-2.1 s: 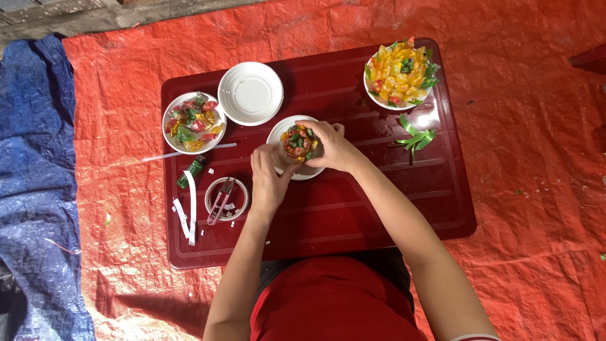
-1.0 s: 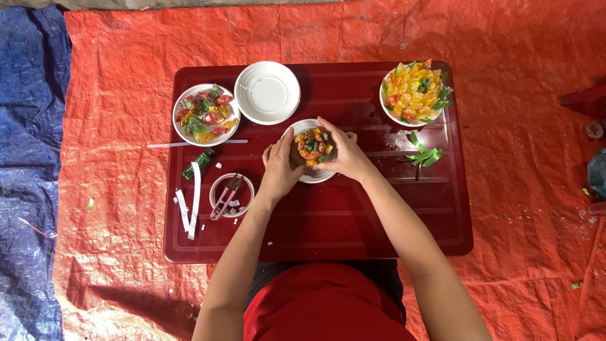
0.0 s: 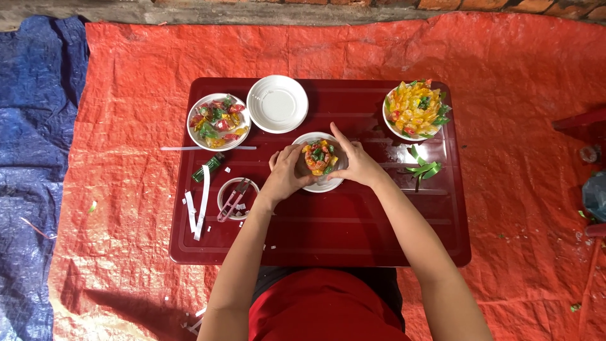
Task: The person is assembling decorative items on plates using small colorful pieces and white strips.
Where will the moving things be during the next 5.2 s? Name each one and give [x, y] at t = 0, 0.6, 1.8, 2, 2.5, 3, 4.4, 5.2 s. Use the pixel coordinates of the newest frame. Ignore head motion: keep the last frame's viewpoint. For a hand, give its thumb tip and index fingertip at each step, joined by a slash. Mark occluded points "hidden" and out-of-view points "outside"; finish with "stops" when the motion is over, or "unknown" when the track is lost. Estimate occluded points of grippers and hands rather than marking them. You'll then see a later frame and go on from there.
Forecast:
roll of white tape: [239, 199] [239, 199] [239, 199] [239, 199] [239, 199] [239, 199] [238, 196] [272, 232]
left hand: [319, 183]/[306, 144] [322, 183]/[306, 148] [324, 180]/[296, 136] [323, 181]/[295, 136] [315, 180]/[289, 139] [302, 176]/[294, 142] [227, 195]/[225, 173] [249, 222]/[254, 205]
right hand: [327, 183]/[333, 125] [331, 184]/[335, 123] [323, 180]/[326, 137] [330, 180]/[330, 130] [333, 167]/[345, 117] [323, 169]/[347, 120] [309, 217]/[303, 205] [290, 238]/[278, 236]

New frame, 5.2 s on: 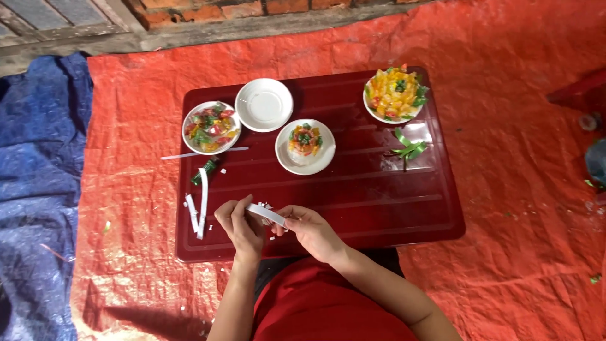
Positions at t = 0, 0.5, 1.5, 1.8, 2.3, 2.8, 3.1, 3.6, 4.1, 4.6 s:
roll of white tape: [267, 218] [282, 217] [282, 222] [282, 221] [280, 217] [283, 210] [283, 207] [281, 209] stops
pink thread snips: hidden hidden hidden hidden hidden [281, 281] [290, 248] [292, 229] stops
left hand: [246, 212]/[248, 196] [262, 212]/[264, 197] [261, 214]/[262, 200] [261, 215]/[262, 201] [247, 233]/[242, 215] [282, 263]/[306, 237] [292, 237]/[306, 253] [290, 231]/[303, 249] stops
right hand: [283, 220]/[272, 220] [303, 221]/[289, 219] [300, 225]/[289, 228] [299, 223]/[290, 226] [299, 217]/[290, 222] [306, 210]/[298, 213] [305, 211]/[296, 210] [303, 213]/[294, 213] [300, 217]/[291, 218] [300, 217]/[290, 218]

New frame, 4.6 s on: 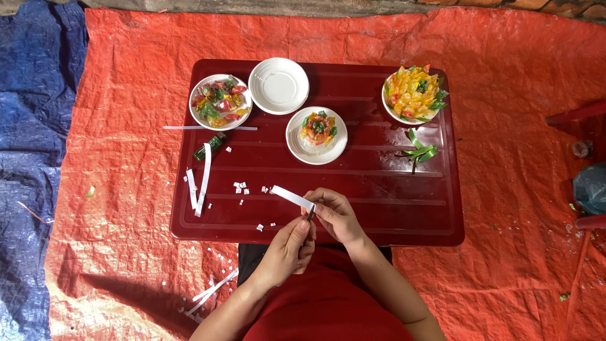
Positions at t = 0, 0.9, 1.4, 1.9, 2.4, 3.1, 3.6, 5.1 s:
roll of white tape: [294, 199] [272, 195] [246, 177] stops
pink thread snips: [310, 217] [251, 180] [239, 156] [248, 178] stops
green wrapped candy: hidden hidden hidden [210, 113] [210, 108] [300, 173] [320, 196] hidden
left hand: [306, 219]/[310, 241] [265, 187]/[259, 174] [238, 168]/[228, 157] [224, 142]/[219, 137] [202, 111]/[202, 105] [293, 180]/[294, 170] [311, 201]/[316, 194] [324, 203]/[327, 201]
right hand: [315, 206]/[304, 206] [309, 199]/[292, 181] [340, 185]/[325, 170] [351, 178]/[338, 167] [351, 179]/[340, 169] [343, 186]/[333, 174] [341, 195]/[334, 182] [322, 201]/[318, 189]

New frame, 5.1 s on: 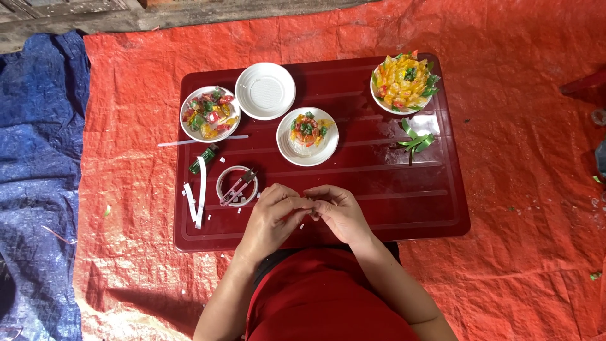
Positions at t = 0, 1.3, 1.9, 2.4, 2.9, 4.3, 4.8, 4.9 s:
left hand: [309, 208]/[311, 205] [295, 202]/[294, 198] [299, 205]/[299, 205] [292, 200]/[302, 205] [291, 202]/[308, 206] [303, 204]/[302, 201] [304, 199]/[303, 196] [304, 199]/[304, 197]
right hand: [313, 203]/[308, 192] [304, 205]/[325, 158] [304, 214]/[327, 161] [311, 208]/[328, 163] [313, 208]/[329, 161] [307, 206]/[336, 159] [307, 201]/[338, 161] [309, 200]/[338, 162]

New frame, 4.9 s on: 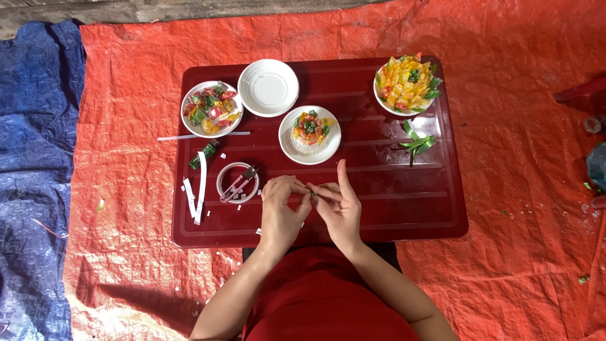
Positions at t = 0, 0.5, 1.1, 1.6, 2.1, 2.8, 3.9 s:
green wrapped candy: [312, 194] [314, 192] [311, 192] [316, 188] [322, 183] [318, 191] [316, 196]
left hand: [307, 197]/[306, 194] [314, 194]/[313, 188] [307, 191]/[308, 188] [318, 188]/[318, 183] [315, 186]/[317, 184] [313, 193]/[314, 193] [309, 195]/[310, 197]
right hand: [312, 198]/[342, 161] [319, 193]/[338, 160] [316, 192]/[312, 185] [314, 193]/[314, 184] [319, 189]/[322, 180] [319, 197]/[320, 192] [315, 200]/[315, 197]

